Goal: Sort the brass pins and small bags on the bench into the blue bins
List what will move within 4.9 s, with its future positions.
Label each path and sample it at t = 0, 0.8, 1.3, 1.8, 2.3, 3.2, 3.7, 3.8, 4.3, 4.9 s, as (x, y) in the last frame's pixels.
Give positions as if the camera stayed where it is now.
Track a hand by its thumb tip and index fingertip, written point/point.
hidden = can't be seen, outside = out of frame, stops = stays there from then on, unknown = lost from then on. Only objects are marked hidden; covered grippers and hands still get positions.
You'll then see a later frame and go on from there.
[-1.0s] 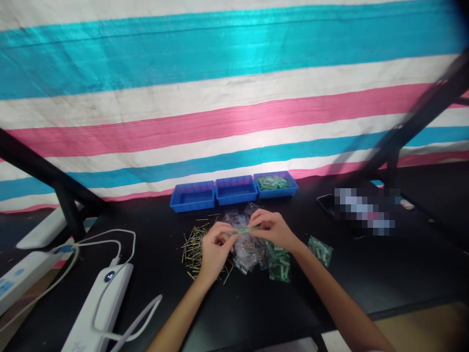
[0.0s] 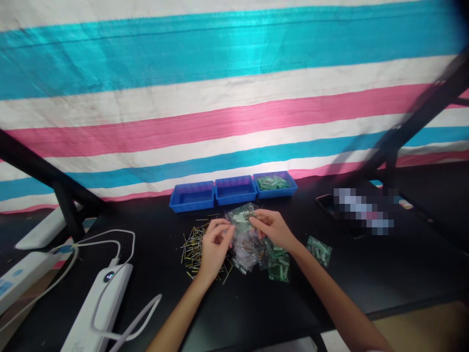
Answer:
small bag of green plastic pieces: (241, 216) (285, 198) (276, 182) (276, 182) (276, 182) (276, 182) (276, 182) (276, 182) (276, 182) hidden
small bag of green plastic pieces: (319, 250) (319, 250) (319, 250) (319, 250) (319, 250) (301, 232) (225, 230) (227, 229) (234, 228) (268, 196)
left hand: (235, 229)/(235, 232) (234, 230)/(234, 233) (234, 230)/(235, 233) (237, 231)/(237, 234) (233, 228)/(234, 231) (233, 231)/(234, 234) (237, 232)/(233, 222) (236, 232)/(236, 228) (240, 235)/(239, 249) (237, 233)/(242, 226)
right hand: (252, 220)/(250, 222) (292, 193)/(292, 199) (289, 200)/(288, 193) (300, 226)/(304, 217) (311, 245)/(304, 230) (307, 238)/(300, 225) (240, 234)/(237, 223) (240, 234)/(238, 222) (246, 233)/(246, 225) (275, 195)/(271, 193)

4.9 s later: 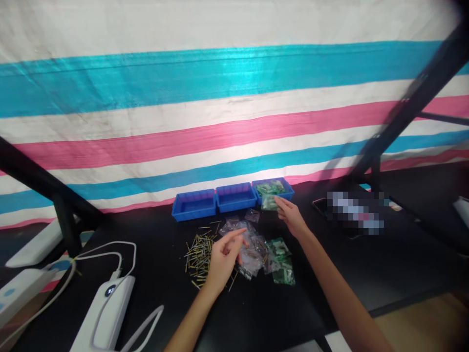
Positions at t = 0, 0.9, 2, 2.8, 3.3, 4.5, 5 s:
small bag of green plastic pieces: (269, 200) (269, 188) (269, 188) (269, 188) (269, 188) hidden hidden
small bag of green plastic pieces: (278, 249) (278, 249) (260, 219) (247, 232) (253, 221) (263, 186) (270, 187)
left hand: (242, 237)/(246, 230) (238, 235)/(246, 234) (243, 236)/(238, 227) (238, 238)/(239, 239) (243, 238)/(242, 233) stops
right hand: (275, 200)/(270, 199) (275, 247)/(270, 233) (254, 226)/(252, 213) (249, 237)/(250, 241) (254, 220)/(252, 222) (264, 192)/(257, 180) (285, 266)/(270, 241)

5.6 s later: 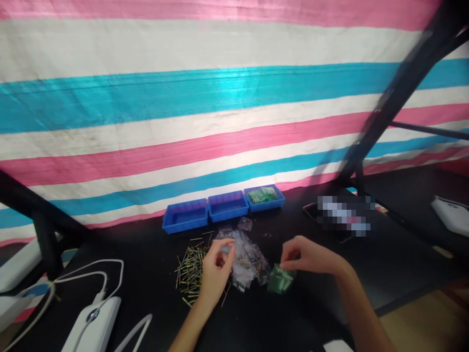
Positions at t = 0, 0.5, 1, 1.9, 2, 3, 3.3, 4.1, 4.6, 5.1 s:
small bag of green plastic pieces: (281, 279) (239, 243) (237, 243) (235, 238) (239, 233) (239, 252) (238, 244) (264, 194) stops
left hand: (234, 250)/(234, 243) (230, 246)/(233, 248) (231, 247)/(228, 243) (229, 244)/(226, 240) (225, 242)/(223, 235) (230, 252)/(234, 249) (235, 253)/(235, 248) (231, 250)/(231, 242) stops
right hand: (282, 267)/(284, 268) (244, 233)/(244, 237) (240, 251)/(240, 244) (241, 242)/(241, 234) (246, 234)/(246, 231) (248, 249)/(245, 252) (245, 251)/(242, 244) (281, 192)/(275, 190) stops

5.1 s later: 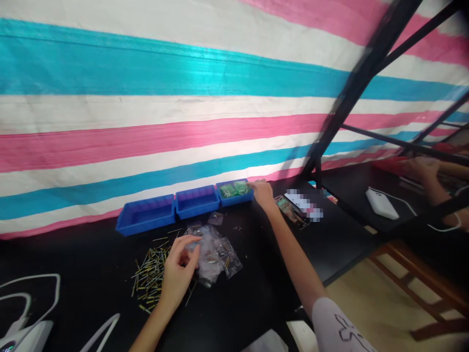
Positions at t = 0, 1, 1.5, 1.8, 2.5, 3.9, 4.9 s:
tiny clear zip bag: (215, 218) (215, 218) (217, 219) (225, 221) (200, 244) (194, 191) (204, 184)
left hand: (199, 247)/(200, 241) (196, 247)/(200, 242) (196, 248)/(200, 245) (199, 248)/(203, 246) (200, 248)/(201, 247) (191, 246)/(198, 247) (185, 246)/(193, 246)
right hand: (252, 185)/(245, 185) (242, 196)/(239, 194) (219, 226)/(216, 225) (220, 227)/(220, 218) (204, 249)/(200, 246) (205, 243)/(203, 228) (202, 182)/(203, 183)

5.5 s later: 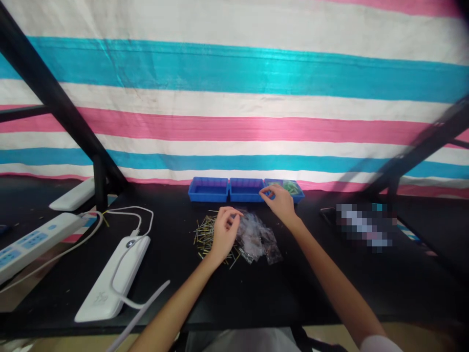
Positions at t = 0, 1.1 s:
left hand: (239, 216)/(243, 217) (230, 280)/(233, 273)
right hand: (263, 193)/(262, 194) (273, 256)/(268, 248)

